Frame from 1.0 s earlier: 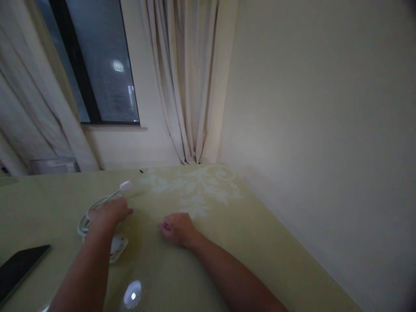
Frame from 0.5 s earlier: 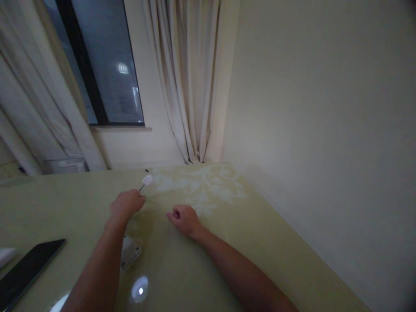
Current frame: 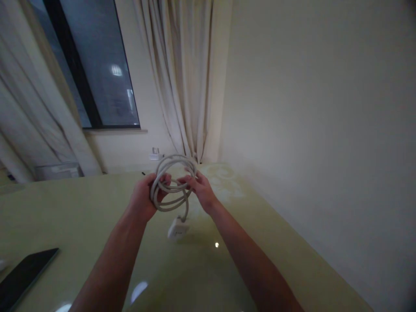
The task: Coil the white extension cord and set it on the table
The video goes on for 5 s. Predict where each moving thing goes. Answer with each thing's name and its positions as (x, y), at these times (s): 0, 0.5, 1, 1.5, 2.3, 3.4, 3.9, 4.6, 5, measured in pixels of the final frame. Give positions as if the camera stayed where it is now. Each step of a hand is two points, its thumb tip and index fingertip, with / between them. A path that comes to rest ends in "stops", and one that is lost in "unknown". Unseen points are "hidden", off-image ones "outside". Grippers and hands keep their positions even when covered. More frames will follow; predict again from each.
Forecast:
white extension cord: (174, 189) (212, 170) (209, 168) (190, 166) (203, 161) (188, 162) (194, 167) (191, 200) (180, 189)
right hand: (184, 176)/(186, 171) (232, 150)/(223, 161) (228, 150)/(219, 150) (204, 158)/(193, 160) (211, 158)/(203, 169) (190, 175)/(188, 177) (206, 171)/(198, 172) (204, 181)/(201, 178) (203, 182)/(199, 181)

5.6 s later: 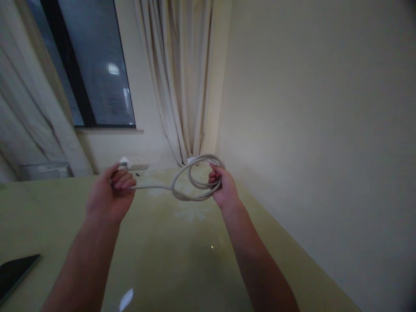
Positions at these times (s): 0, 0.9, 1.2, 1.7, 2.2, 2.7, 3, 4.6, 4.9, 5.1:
white extension cord: (188, 179) (198, 180) (192, 185) (210, 190) (214, 190) (217, 194) (213, 183) (197, 181) (192, 182) (191, 185)
left hand: (123, 167)/(111, 176) (142, 183)/(132, 193) (155, 179)/(149, 187) (196, 185)/(199, 200) (213, 211)/(217, 220) (212, 205)/(221, 222) (203, 193)/(201, 206) (146, 175)/(145, 178) (160, 182)/(159, 185) (170, 190)/(166, 196)
right hand: (209, 164)/(215, 169) (216, 161)/(224, 168) (210, 164)/(215, 164) (222, 162)/(228, 161) (228, 158)/(231, 161) (230, 157)/(234, 159) (229, 158)/(235, 158) (229, 152)/(226, 157) (224, 153)/(220, 153) (222, 153)/(212, 151)

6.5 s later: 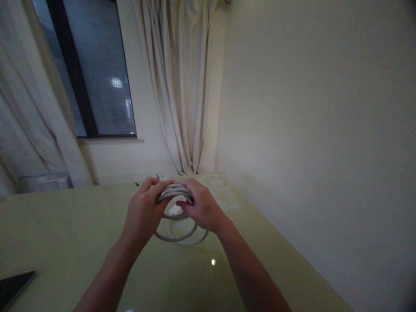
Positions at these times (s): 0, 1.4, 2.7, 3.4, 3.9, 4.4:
white extension cord: (176, 208) (170, 202) (162, 201) (176, 203) (172, 204) (168, 215)
left hand: (170, 191)/(174, 183) (158, 184)/(154, 186) (138, 172)/(139, 179) (170, 183)/(165, 168) (146, 173)/(154, 178) (156, 183)/(148, 187)
right hand: (176, 203)/(171, 186) (223, 164)/(221, 165) (194, 198)/(195, 202) (188, 180)/(189, 182) (191, 178)/(186, 186) (193, 183)/(185, 181)

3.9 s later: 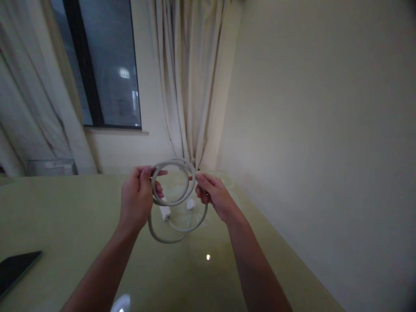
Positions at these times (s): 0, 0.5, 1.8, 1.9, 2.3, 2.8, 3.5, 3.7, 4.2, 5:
white extension cord: (176, 199) (171, 209) (170, 225) (172, 229) (163, 214) (171, 218) (165, 206) (163, 208) (168, 227) (183, 216)
left hand: (152, 166)/(159, 172) (161, 177)/(153, 180) (172, 189)/(178, 184) (177, 193)/(184, 189) (155, 176)/(154, 186) (172, 181)/(172, 189) (133, 164)/(137, 173) (140, 167)/(143, 177) (179, 197)/(174, 212) (179, 185)/(173, 192)
right hand: (197, 175)/(190, 182) (198, 180)/(190, 178) (201, 184)/(190, 180) (198, 187)/(186, 183) (203, 181)/(196, 175) (196, 187)/(190, 183) (186, 201)/(194, 187) (197, 184)/(202, 177) (187, 208)/(185, 193) (193, 179)/(191, 178)

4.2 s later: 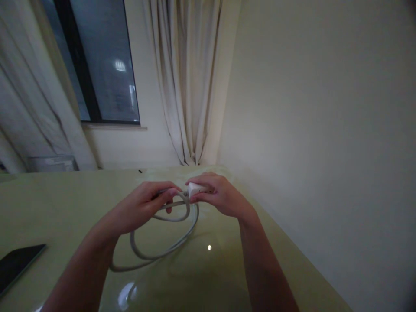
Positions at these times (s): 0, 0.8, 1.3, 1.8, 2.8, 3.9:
white extension cord: (169, 218) (183, 208) (183, 209) (179, 199) (183, 201) (177, 196)
left hand: (179, 189)/(174, 204) (179, 178)/(173, 185) (180, 174)/(174, 188) (167, 163)/(164, 178) (176, 171)/(172, 180) (159, 168)/(157, 171)
right hand: (187, 200)/(185, 186) (192, 171)/(191, 171) (191, 168)/(188, 169) (176, 186)/(188, 160) (187, 184)/(190, 166) (215, 159)/(222, 156)

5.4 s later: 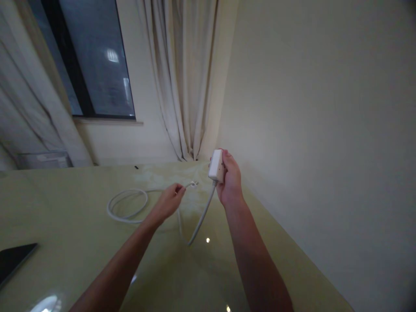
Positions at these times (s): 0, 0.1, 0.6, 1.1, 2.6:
white extension cord: (177, 206) (181, 203) (176, 207) (179, 188) (188, 198)
left hand: (184, 189)/(185, 194) (183, 176)/(183, 181) (206, 184)/(209, 194) (191, 176)/(190, 187) (199, 182)/(196, 199)
right hand: (223, 149)/(219, 152) (220, 149)/(218, 154) (216, 152)/(216, 158) (198, 156)/(184, 162) (193, 159)/(168, 180)

